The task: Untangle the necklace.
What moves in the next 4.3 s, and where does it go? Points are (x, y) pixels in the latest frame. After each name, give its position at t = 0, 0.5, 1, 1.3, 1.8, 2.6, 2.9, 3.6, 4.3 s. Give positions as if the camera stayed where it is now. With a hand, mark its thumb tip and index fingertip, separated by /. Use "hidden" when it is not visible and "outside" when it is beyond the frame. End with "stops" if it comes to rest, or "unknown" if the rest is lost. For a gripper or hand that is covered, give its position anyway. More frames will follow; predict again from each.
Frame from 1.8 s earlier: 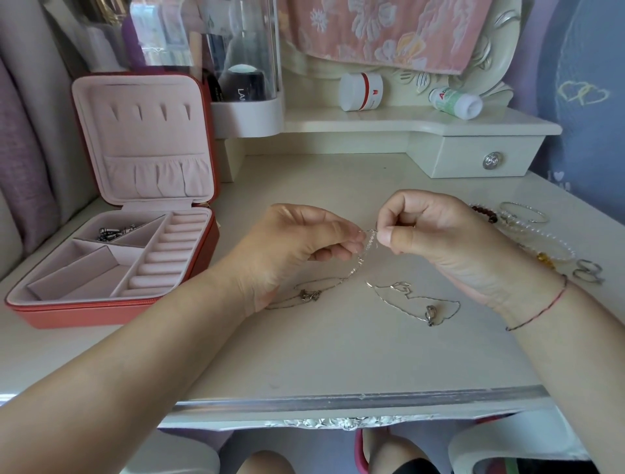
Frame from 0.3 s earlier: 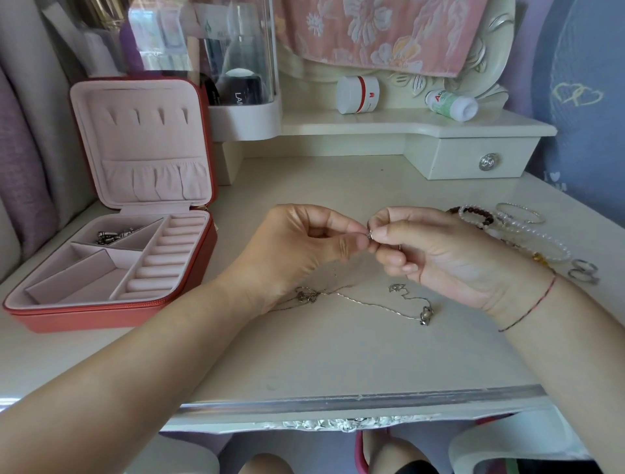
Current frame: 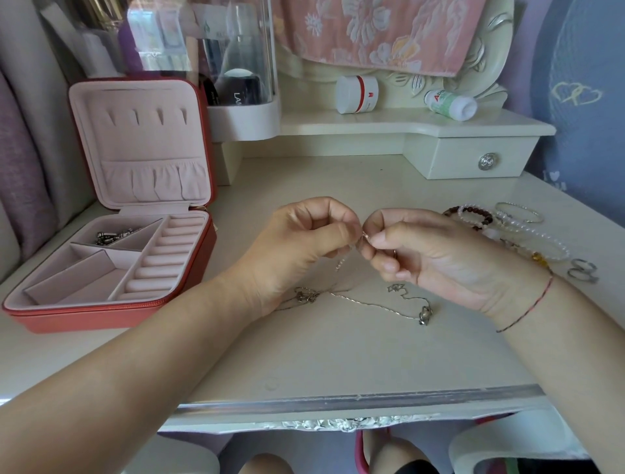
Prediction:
silver necklace with large pendant: (405, 311) (406, 311) (406, 312) (404, 305) (402, 299) (397, 283) (393, 283) (385, 295) (395, 283)
thin silver necklace with small charm: (314, 291) (318, 290) (321, 291) (323, 283) (322, 287) (340, 286) (339, 286) (327, 290) (327, 290)
left hand: (363, 237)/(360, 237) (356, 234)/(357, 236) (359, 234)/(361, 243) (347, 210)/(346, 216) (349, 210)/(347, 207) (362, 221)/(366, 230) (359, 207)/(358, 228) (362, 206)/(375, 224) (339, 189)/(344, 200)
right hand: (373, 242)/(373, 246) (355, 243)/(356, 239) (369, 235)/(369, 236) (387, 208)/(394, 208) (393, 202)/(394, 203) (389, 209)/(388, 208) (404, 200)/(402, 199) (371, 206)/(364, 212) (381, 149)/(385, 156)

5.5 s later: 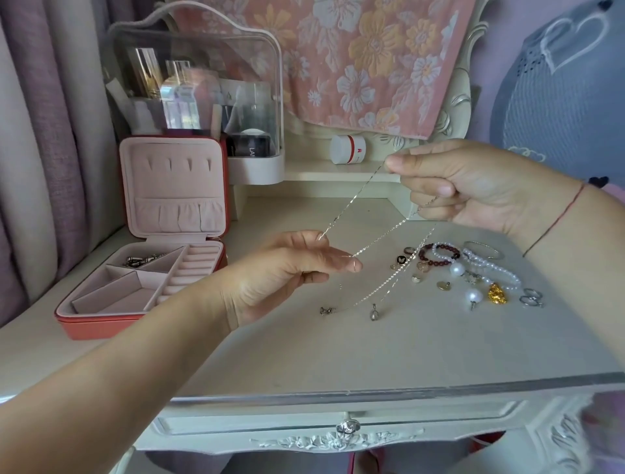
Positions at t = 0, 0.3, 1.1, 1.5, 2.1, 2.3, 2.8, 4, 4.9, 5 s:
silver necklace with large pendant: (376, 259) (377, 262) (372, 289) (368, 291) (365, 285) (361, 280) (366, 291) (372, 268) (380, 239) (381, 238)
thin silver necklace with small charm: (352, 293) (345, 300) (323, 297) (338, 308) (334, 311) (330, 310) (324, 309) (326, 313) (331, 302) (333, 301)
left hand: (348, 269)/(328, 260) (344, 257)/(312, 248) (343, 244)/(295, 230) (351, 241)/(300, 216) (358, 241)/(314, 203) (357, 221)/(349, 217) (367, 227)/(354, 210) (323, 225)/(338, 189) (313, 254)/(350, 184) (313, 258)/(351, 188)
right hand: (386, 164)/(416, 182) (395, 173)/(413, 184) (400, 208)/(403, 219) (401, 219)/(400, 234) (403, 221)/(407, 229) (394, 236)/(403, 231) (340, 252)/(347, 258) (443, 226)/(440, 227) (428, 243)/(451, 244) (431, 241)/(454, 239)

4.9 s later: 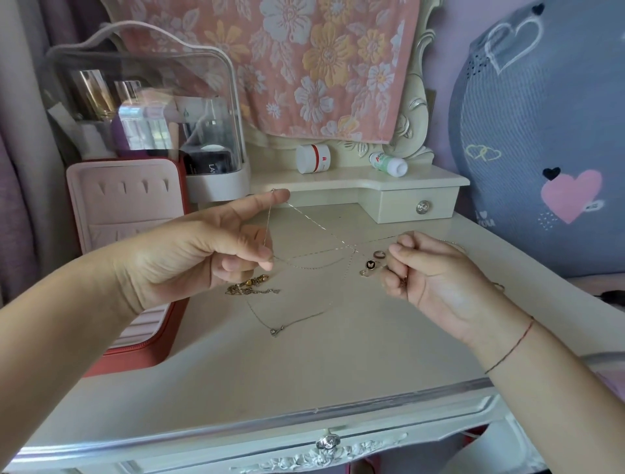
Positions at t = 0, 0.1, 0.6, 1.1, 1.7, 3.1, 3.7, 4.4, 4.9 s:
silver necklace with large pendant: (337, 249) (338, 248) (341, 249) (340, 256) (338, 263) (330, 286) (329, 308) (337, 319) (332, 315)
thin silver necklace with small charm: (293, 318) (295, 317) (312, 316) (311, 319) (312, 321) (330, 335) (320, 338) (313, 338) (315, 335)
left hand: (264, 272)/(302, 197) (263, 277)/(304, 201) (259, 283)/(305, 196) (287, 247)/(309, 222) (294, 285)/(307, 248) (325, 280)/(334, 203) (321, 264)/(329, 238) (318, 255)/(333, 246) (329, 256)/(318, 196)
right hand: (388, 248)/(409, 247) (391, 245)/(411, 243) (378, 239)/(365, 234) (375, 264)/(359, 274) (349, 295)/(368, 290) (358, 275)/(349, 275) (345, 311)/(337, 309) (325, 277)/(322, 282) (327, 269)/(330, 278)

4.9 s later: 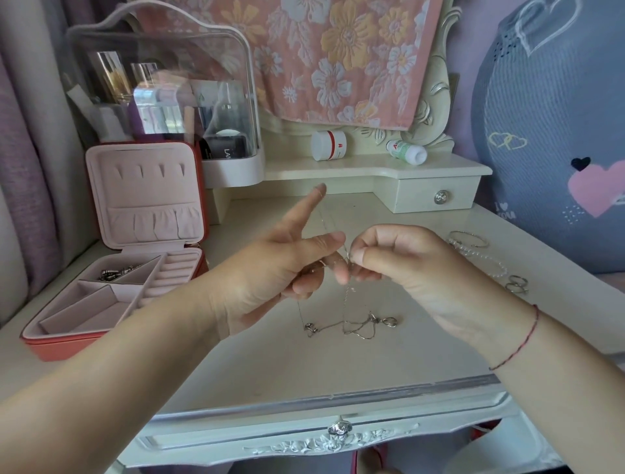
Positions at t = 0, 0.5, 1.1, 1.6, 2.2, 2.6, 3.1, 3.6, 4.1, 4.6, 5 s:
silver necklace with large pendant: (350, 303) (342, 310) (336, 317) (334, 317) (332, 317) (331, 317) (258, 325) (347, 324) (333, 318) (385, 307) (355, 306)
thin silver necklace with small charm: (332, 323) (357, 296) (377, 251) (391, 279) (405, 306) (413, 321) (410, 322) stops
left hand: (349, 242)/(337, 181) (315, 206)/(330, 202) (304, 293)/(309, 273) unknown
right hand: (346, 256)/(349, 265) (368, 236)/(373, 239) (395, 131)/(400, 134) unknown

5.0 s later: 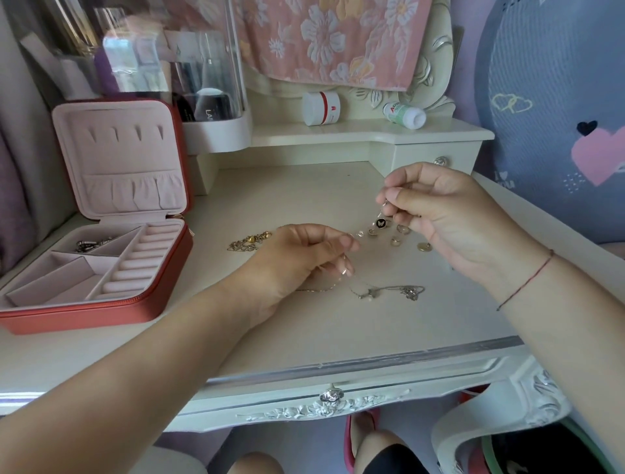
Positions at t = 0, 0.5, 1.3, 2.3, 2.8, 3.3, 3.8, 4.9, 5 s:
silver necklace with large pendant: (347, 276) (324, 277) (314, 274) (304, 281) (275, 215) (341, 197) (371, 193) (376, 246) (377, 244)
thin silver necklace with small charm: (400, 291) (400, 291) (355, 288) (372, 288) (371, 289) (358, 273) stops
left hand: (350, 239)/(358, 251) (322, 229)/(332, 241) (319, 232)/(329, 244) (295, 251)/(293, 241) (292, 133)/(302, 113) (336, 145)/(335, 129) (362, 173)/(367, 158) (336, 195)/(338, 197) (339, 195)/(340, 196)
right hand: (384, 194)/(387, 183) (339, 228)/(337, 221) (337, 266)/(340, 273) (323, 243)/(323, 250) (330, 248)/(329, 252) (335, 297)/(322, 272) (378, 237)/(361, 249) (421, 282)/(413, 289) (421, 280)/(415, 288)

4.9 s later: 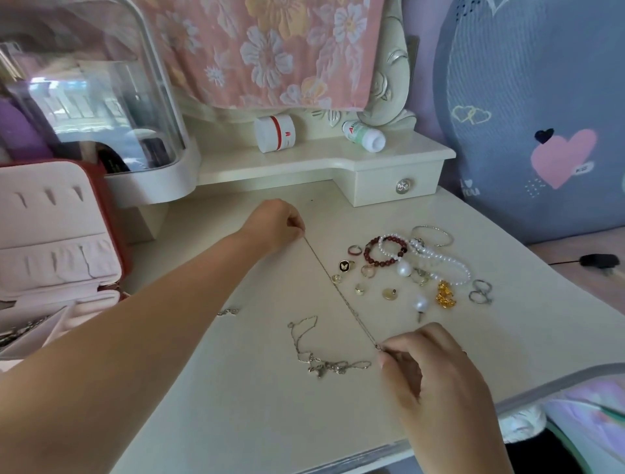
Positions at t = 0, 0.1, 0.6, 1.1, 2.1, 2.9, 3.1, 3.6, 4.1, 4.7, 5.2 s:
thin silver necklace with small charm: (320, 357) (320, 357) (320, 357) (320, 357) (325, 326) (326, 311) (310, 326) (311, 278) (319, 303) (325, 296) (327, 294)
left hand: (298, 231)/(300, 232) (301, 229)/(303, 230) (303, 225)/(305, 224) (323, 274)/(325, 272) (310, 298)/(317, 295) (286, 268)/(290, 274) (267, 270)/(270, 277) (249, 237)/(253, 236) (281, 238)/(283, 235) (291, 229)/(291, 229) (293, 225)/(290, 227)
right hand: (384, 353)/(378, 355) (384, 352)/(380, 355) (376, 350)/(388, 356) (361, 362)/(364, 343) (336, 246)/(329, 268) (356, 187)/(352, 211) (367, 166)/(361, 186) (371, 299)/(376, 318) (353, 368)/(358, 381) (357, 358)/(357, 366) (354, 356)/(359, 361)

